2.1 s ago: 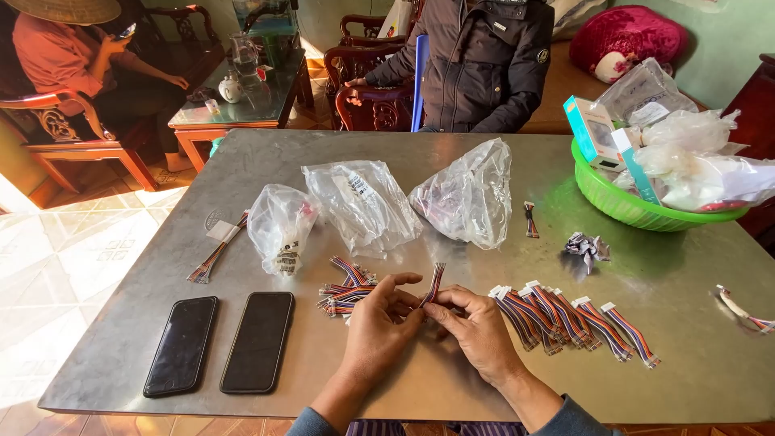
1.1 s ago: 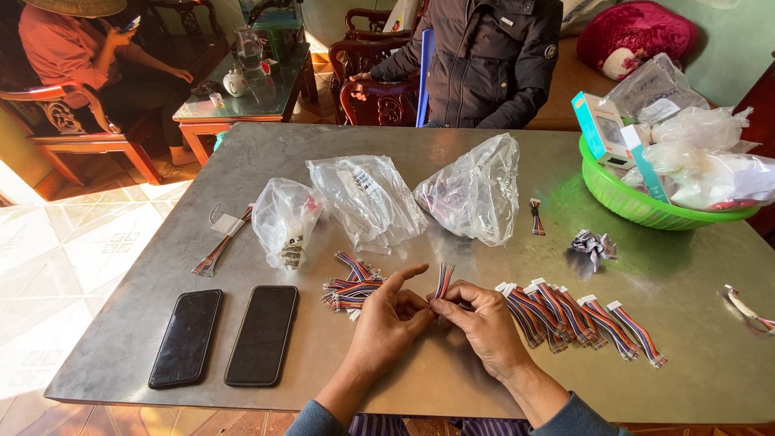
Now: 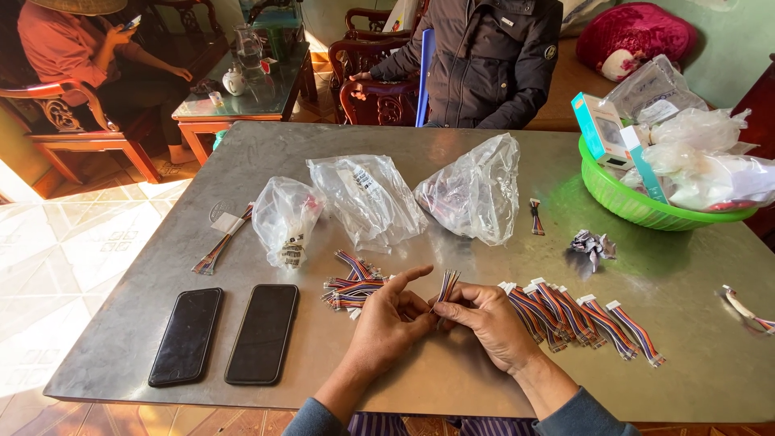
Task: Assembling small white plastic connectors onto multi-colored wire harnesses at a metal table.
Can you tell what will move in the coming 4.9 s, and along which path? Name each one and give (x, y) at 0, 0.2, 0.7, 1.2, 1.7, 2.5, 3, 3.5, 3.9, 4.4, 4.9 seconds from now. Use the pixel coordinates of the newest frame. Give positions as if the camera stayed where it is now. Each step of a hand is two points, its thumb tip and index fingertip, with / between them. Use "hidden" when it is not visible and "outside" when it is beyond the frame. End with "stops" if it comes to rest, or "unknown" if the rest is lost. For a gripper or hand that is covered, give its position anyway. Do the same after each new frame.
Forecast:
left hand: (436, 318)/(434, 268) (436, 317)/(433, 265) (442, 316)/(427, 260) (437, 327)/(433, 267) (443, 325)/(439, 267) (437, 310)/(425, 261) stops
right hand: (434, 307)/(438, 314) (434, 303)/(441, 316) (433, 301)/(440, 315) (431, 307)/(433, 314) (438, 300)/(444, 309) (449, 287)/(434, 298) (435, 302)/(435, 312) (437, 300)/(435, 310) (434, 302)/(433, 310) (434, 304)/(438, 314) (437, 303)/(440, 315)

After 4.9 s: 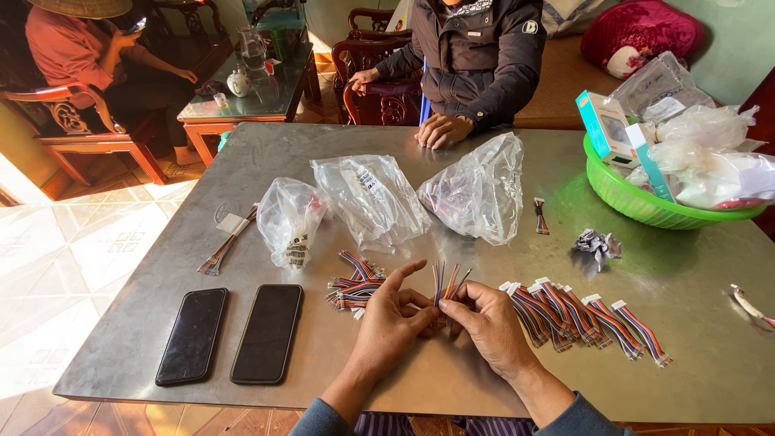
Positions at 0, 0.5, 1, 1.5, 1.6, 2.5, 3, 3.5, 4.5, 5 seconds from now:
multi-colored wire harness: (444, 296) (446, 296) (447, 296) (445, 294) (445, 294) (442, 291) (443, 292) (441, 291) (458, 301) (461, 302)
left hand: (439, 309)/(427, 261) (440, 308)/(430, 264) (439, 307)/(430, 263) (439, 309)/(424, 260) (437, 309)/(423, 260) (434, 307)/(420, 259) (435, 307)/(423, 260) (432, 304)/(420, 260) (437, 301)/(433, 267) (386, 293)/(392, 286)
right hand: (440, 302)/(444, 314) (440, 303)/(444, 316) (440, 302)/(445, 317) (439, 300)/(443, 314) (438, 300)/(443, 314) (441, 298)/(447, 310) (441, 299)/(445, 312) (443, 297)/(449, 311) (449, 291)/(445, 298) (454, 288)/(455, 295)

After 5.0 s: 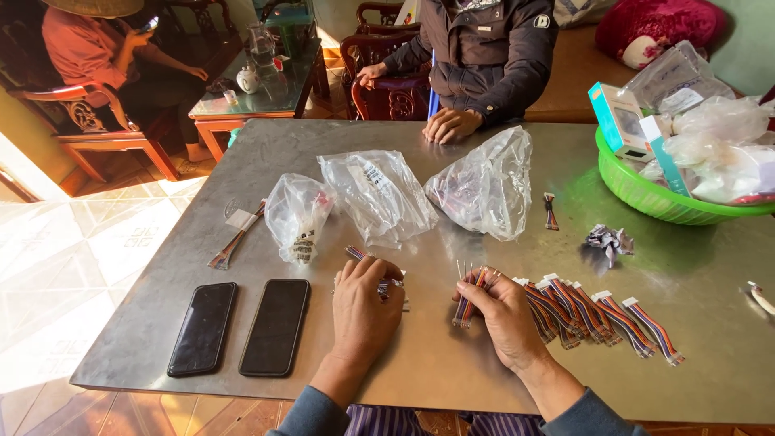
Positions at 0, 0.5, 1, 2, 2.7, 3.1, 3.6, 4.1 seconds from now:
small white plastic connector: hidden hidden (404, 308) (438, 294) (430, 283) (435, 285) stops
left hand: (391, 288)/(397, 282) (410, 312)/(401, 304) (409, 312)/(404, 304) (444, 299)/(441, 288) (431, 286)/(431, 276) (433, 292)/(439, 273) stops
right hand: (460, 284)/(461, 291) (460, 282)/(462, 290) (462, 285)/(464, 287) (459, 292)/(454, 292) (456, 297)/(452, 302) stops

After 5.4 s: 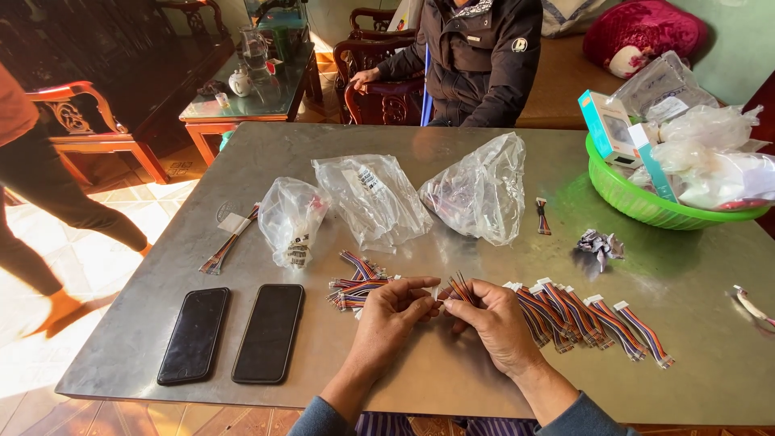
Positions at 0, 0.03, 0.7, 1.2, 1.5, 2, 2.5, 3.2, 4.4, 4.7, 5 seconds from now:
left hand: (431, 299)/(441, 282) (431, 299)/(441, 282) (429, 301)/(438, 286) (428, 302)/(438, 287) (433, 295)/(436, 291) (433, 293)/(434, 296) (434, 294)/(434, 299) (438, 308)/(439, 294) (441, 308)/(443, 290) stops
right hand: (446, 302)/(446, 307) (446, 302)/(445, 306) (460, 290)/(445, 307) (448, 299)/(444, 306) (448, 300)/(444, 306) (447, 301)/(444, 307) (446, 304)/(446, 302) (451, 302)/(450, 306) stops

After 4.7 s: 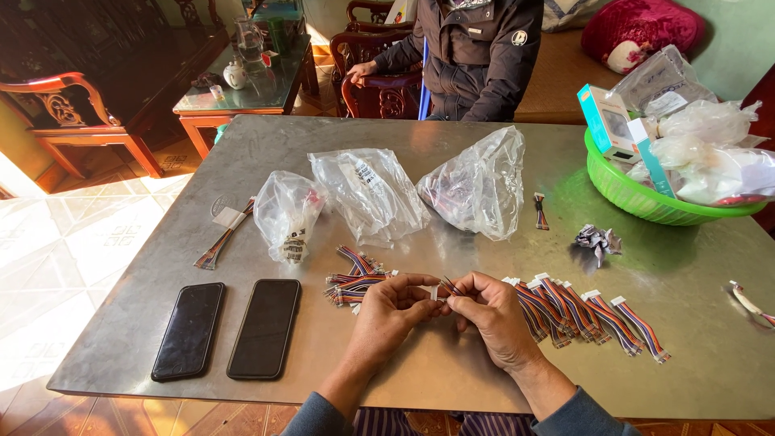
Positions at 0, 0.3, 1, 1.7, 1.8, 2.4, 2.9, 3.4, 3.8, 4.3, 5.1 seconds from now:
left hand: (440, 303)/(441, 283) (440, 303)/(440, 282) (436, 298)/(438, 281) (435, 298)/(437, 281) (435, 298)/(437, 281) (435, 299)/(437, 283) (437, 297)/(437, 284) (432, 289)/(437, 284) stops

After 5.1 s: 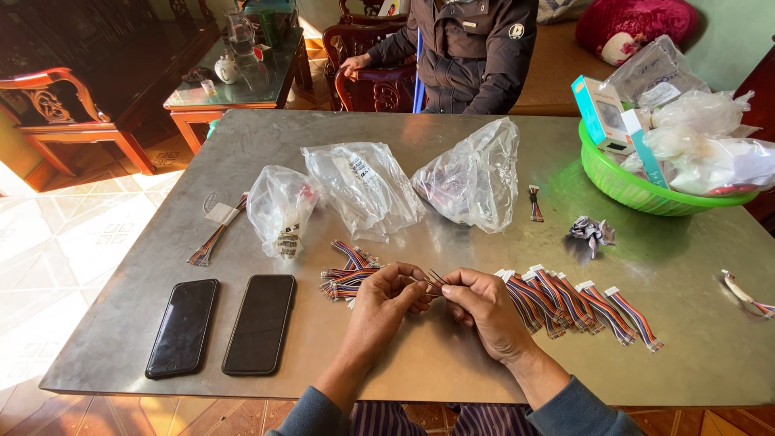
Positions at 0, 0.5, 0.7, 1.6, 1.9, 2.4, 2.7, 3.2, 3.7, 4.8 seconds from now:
left hand: (425, 284)/(427, 283) (426, 284)/(426, 283) (427, 277)/(428, 285) (425, 279)/(428, 285) (426, 280)/(429, 285) (426, 279)/(430, 285) (426, 282)/(430, 286) (427, 282)/(429, 286) (434, 296)/(435, 279) (436, 296)/(435, 279)

